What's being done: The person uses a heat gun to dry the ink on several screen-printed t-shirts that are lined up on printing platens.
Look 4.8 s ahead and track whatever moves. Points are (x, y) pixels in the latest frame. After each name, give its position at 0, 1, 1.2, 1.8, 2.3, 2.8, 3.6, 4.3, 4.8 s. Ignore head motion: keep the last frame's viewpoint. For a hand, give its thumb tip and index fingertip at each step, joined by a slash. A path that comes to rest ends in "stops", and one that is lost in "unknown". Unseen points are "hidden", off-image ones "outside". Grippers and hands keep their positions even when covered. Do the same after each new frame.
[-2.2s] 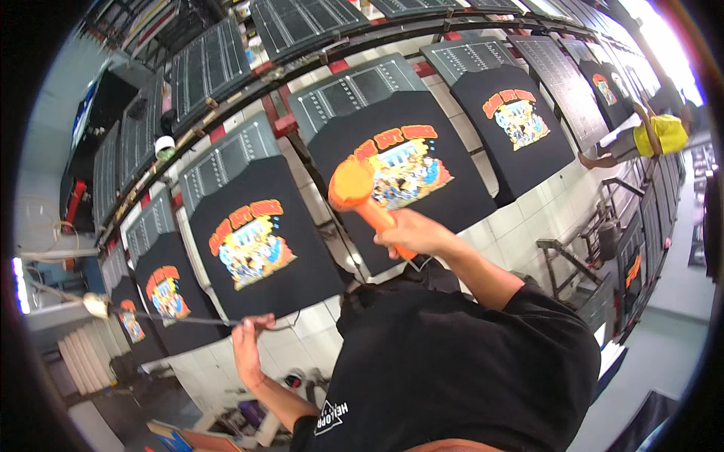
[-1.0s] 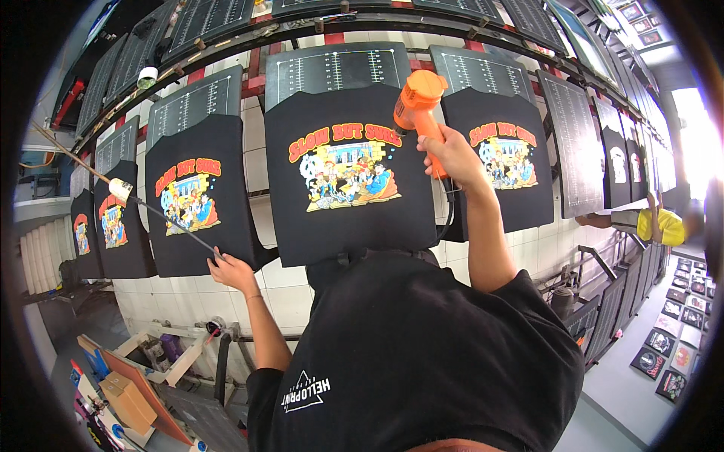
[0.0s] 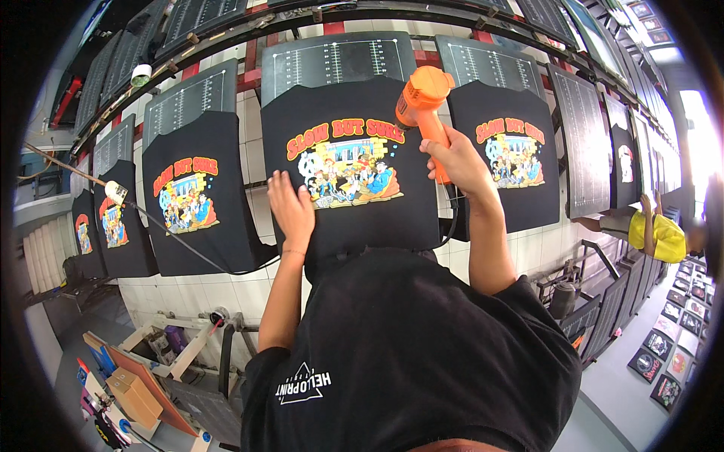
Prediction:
orange heat gun: (427, 108) (434, 122) (436, 123) (425, 116) (419, 109) (411, 104) (389, 115) (373, 102) (368, 105)
left hand: (302, 189)/(284, 174) (372, 206)/(362, 178) (355, 206)/(345, 179) (329, 198)/(316, 174) (334, 198)/(319, 175) (331, 196)/(314, 173) (329, 185)/(312, 164) (323, 193)/(307, 170) (326, 198)/(313, 173)
right hand: (423, 143)/(422, 139) (436, 160)/(434, 156) (435, 161)/(434, 155) (428, 152)/(425, 146) (420, 148)/(417, 141) (415, 141)/(412, 135) (397, 148)/(396, 144) (371, 134)/(375, 130) (371, 137)/(375, 134)

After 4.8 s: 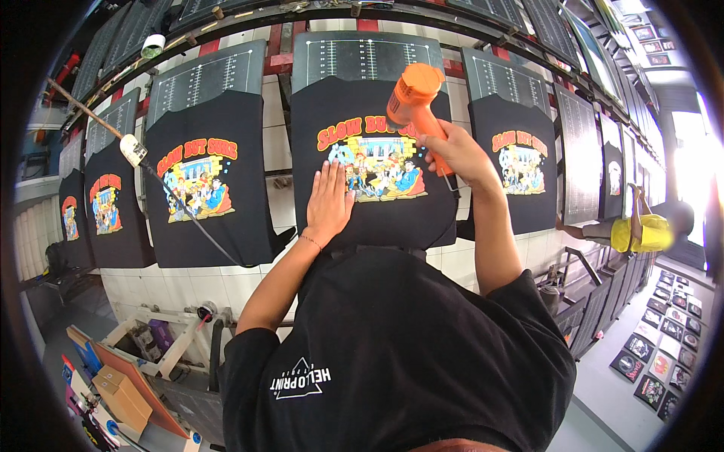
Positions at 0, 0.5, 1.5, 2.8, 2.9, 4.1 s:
orange heat gun: (417, 106) (410, 114) (386, 98) (367, 111) stops
left hand: (351, 192)/(339, 166) (349, 206)/(339, 180) (345, 232)/(341, 203) (252, 158)/(231, 149) unknown
right hand: (421, 137)/(419, 135) (417, 146)/(415, 141) (393, 130)/(392, 126) (377, 150)/(375, 140) stops

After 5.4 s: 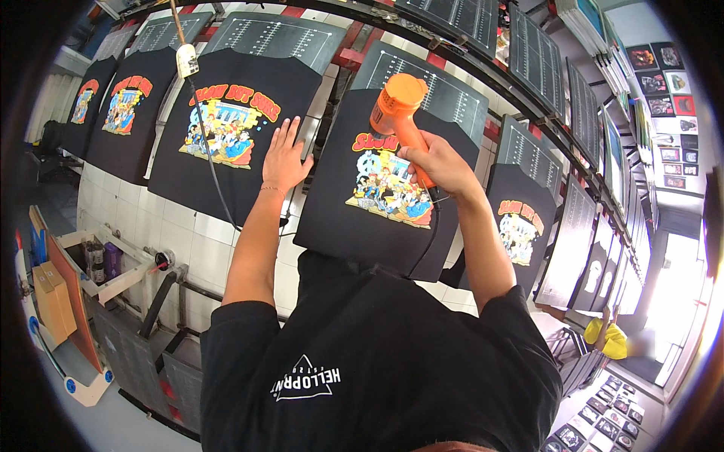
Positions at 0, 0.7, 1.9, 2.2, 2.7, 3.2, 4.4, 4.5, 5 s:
orange heat gun: (402, 116) (388, 128) (384, 121) (387, 118) (379, 125) (378, 128) (432, 130) (440, 136) (469, 176)
black power cord: (215, 179) (215, 179) (215, 179) (215, 179) (215, 179) (215, 179) (215, 179) (215, 179) (209, 140)
left hand: (308, 156)/(301, 140) (308, 151)/(301, 124) unknown
right hand: (401, 154)/(399, 149) (396, 163)/(394, 156) (387, 158)/(385, 148) (389, 152)/(386, 143) (387, 161)/(383, 152) (387, 164)/(385, 155) (433, 160)/(430, 157) (440, 164)/(437, 161) (460, 208)/(456, 199)

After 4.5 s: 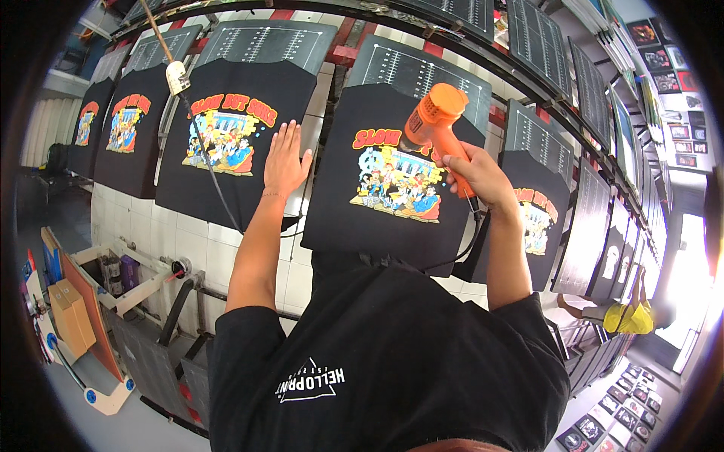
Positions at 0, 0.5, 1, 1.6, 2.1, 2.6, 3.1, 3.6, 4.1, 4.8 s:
orange heat gun: (440, 127) (475, 167) (539, 237) (565, 191) (554, 191) (553, 195) (549, 199) (547, 200) (554, 188) (549, 196)
black power cord: (215, 183) (206, 151) (281, 217) (388, 222) (372, 219) (371, 218) (370, 215) (378, 218) (438, 173) (437, 160)
left hand: (306, 150)/(297, 126) (232, 161)/(208, 155) (307, 230)/(299, 231) (413, 244)/(409, 249) (402, 240)/(391, 241) (404, 238)/(394, 239) (403, 238)/(393, 239) (411, 240)/(405, 244) (469, 206)/(458, 213) (459, 198)/(449, 211)
right hand: (442, 156)/(440, 153) (466, 201)/(463, 191) (535, 267)/(528, 258) (566, 212)/(555, 206) (556, 217)/(547, 211) (555, 221)/(548, 216) (551, 227)/(544, 222) (550, 228)/(543, 222) (554, 213)/(546, 207) (553, 224)/(544, 210)

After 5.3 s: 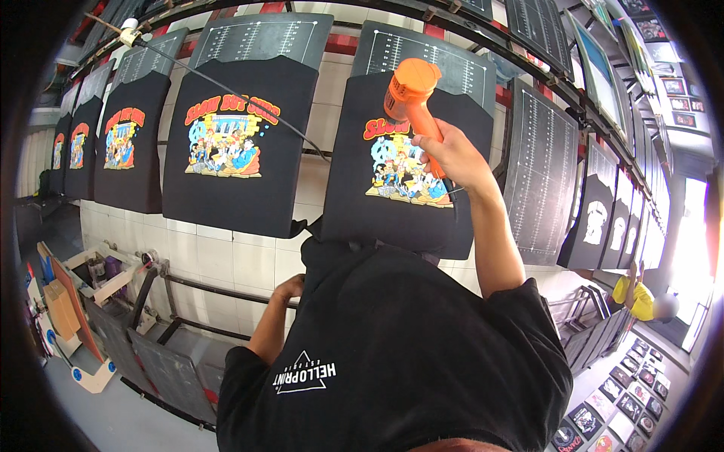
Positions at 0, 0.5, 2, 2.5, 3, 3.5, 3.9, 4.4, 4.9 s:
orange heat gun: (413, 103) (420, 108) (437, 114) (444, 118) (451, 112) (459, 118) (465, 114) (472, 127) (475, 116)
black power cord: (262, 111) (262, 111) (262, 111) (262, 111) (296, 122) (277, 116) stops
left hand: (313, 291)/(312, 278) (318, 297)/(317, 288) (314, 280)/(314, 273) (362, 230)/(358, 232) (471, 278)/(466, 272) (373, 153)/(362, 133) (380, 138)/(367, 114) unknown
right hand: (417, 141)/(416, 137) (424, 142)/(423, 141) (442, 146)/(438, 143) (449, 152)/(444, 146) (456, 144)/(454, 142) (465, 149)/(460, 146) (466, 148)/(462, 145) (477, 159)/(471, 154) (476, 146)/(472, 146)

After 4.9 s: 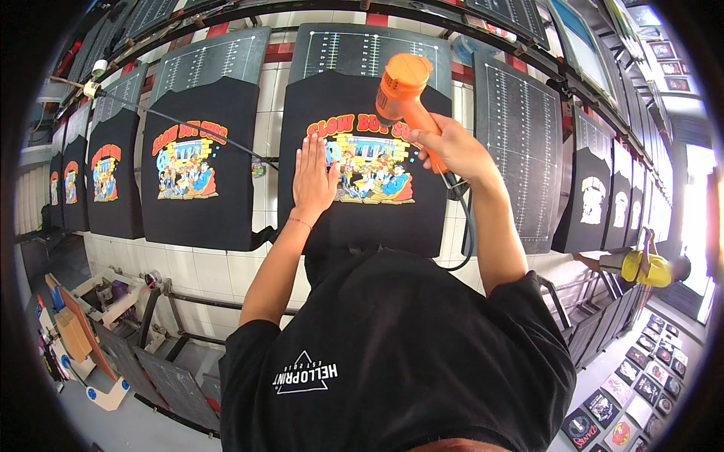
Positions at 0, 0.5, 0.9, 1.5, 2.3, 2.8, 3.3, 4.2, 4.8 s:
orange heat gun: (407, 98) (420, 103) (419, 113) (434, 118) (447, 124) (459, 136) (462, 142) (459, 127) (453, 132)
left hand: (335, 163)/(318, 137) (335, 165)/(320, 139) (333, 148)/(316, 122) (337, 169)/(319, 140) (333, 142)/(318, 118) outside outside (302, 450)/(319, 423) (331, 146)/(315, 121)
right hand: (410, 132)/(412, 132) (423, 143)/(422, 140) (426, 148)/(423, 143) (437, 152)/(436, 149) (446, 162)/(445, 158) (458, 172)/(455, 169) (459, 178)/(457, 174) (450, 155)/(446, 151) (450, 168)/(447, 164)

